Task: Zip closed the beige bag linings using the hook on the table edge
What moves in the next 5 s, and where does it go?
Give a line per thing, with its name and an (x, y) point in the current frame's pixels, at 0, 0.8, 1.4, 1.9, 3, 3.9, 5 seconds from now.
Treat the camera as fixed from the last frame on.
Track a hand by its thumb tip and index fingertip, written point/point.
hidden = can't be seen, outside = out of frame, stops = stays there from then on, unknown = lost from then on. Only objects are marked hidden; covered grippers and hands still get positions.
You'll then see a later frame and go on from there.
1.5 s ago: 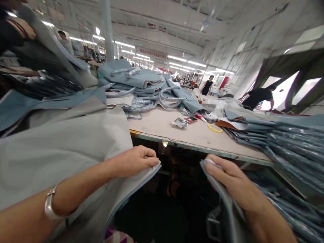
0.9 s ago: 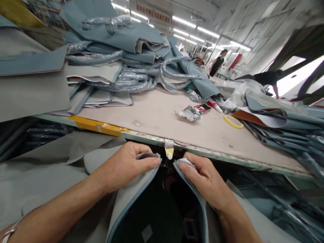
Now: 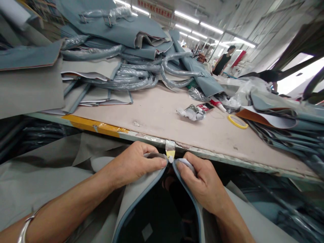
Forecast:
blue-grey handbag with beige lining: (142, 206) (140, 203) (141, 202) (144, 198) (151, 190) (156, 183) (156, 190)
left hand: (169, 163)/(160, 169) (169, 162)/(160, 167) (169, 162)/(158, 166) (171, 160)/(161, 165) (172, 154)/(162, 162) (174, 154)/(160, 161) (172, 159)/(158, 163)
right hand: (179, 164)/(189, 176) (179, 163)/(189, 175) (179, 163)/(189, 175) (179, 162)/(187, 174) (177, 157)/(178, 170) (173, 158)/(180, 171) (172, 161)/(182, 171)

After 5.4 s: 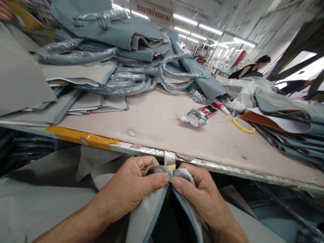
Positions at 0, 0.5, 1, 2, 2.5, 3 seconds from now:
blue-grey handbag with beige lining: (152, 216) (153, 211) (153, 212) (151, 221) (164, 189) (166, 206)
left hand: (173, 176)/(157, 181) (172, 175)/(155, 180) (171, 178)/(154, 180) (175, 144)/(170, 153) (233, 40)/(220, 48) (231, 61)/(214, 64)
right hand: (172, 178)/(183, 190) (173, 177)/(181, 189) (172, 181)/(179, 191) (181, 145)/(187, 159) (234, 38)/(235, 71) (218, 90)/(217, 90)

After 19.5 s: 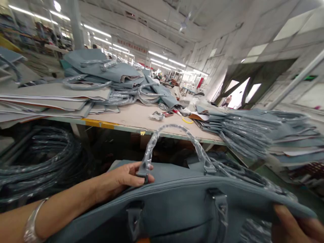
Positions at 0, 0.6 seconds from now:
blue-grey handbag with beige lining: (177, 213) (166, 218)
left hand: (145, 178)/(151, 168) (168, 154)/(166, 154)

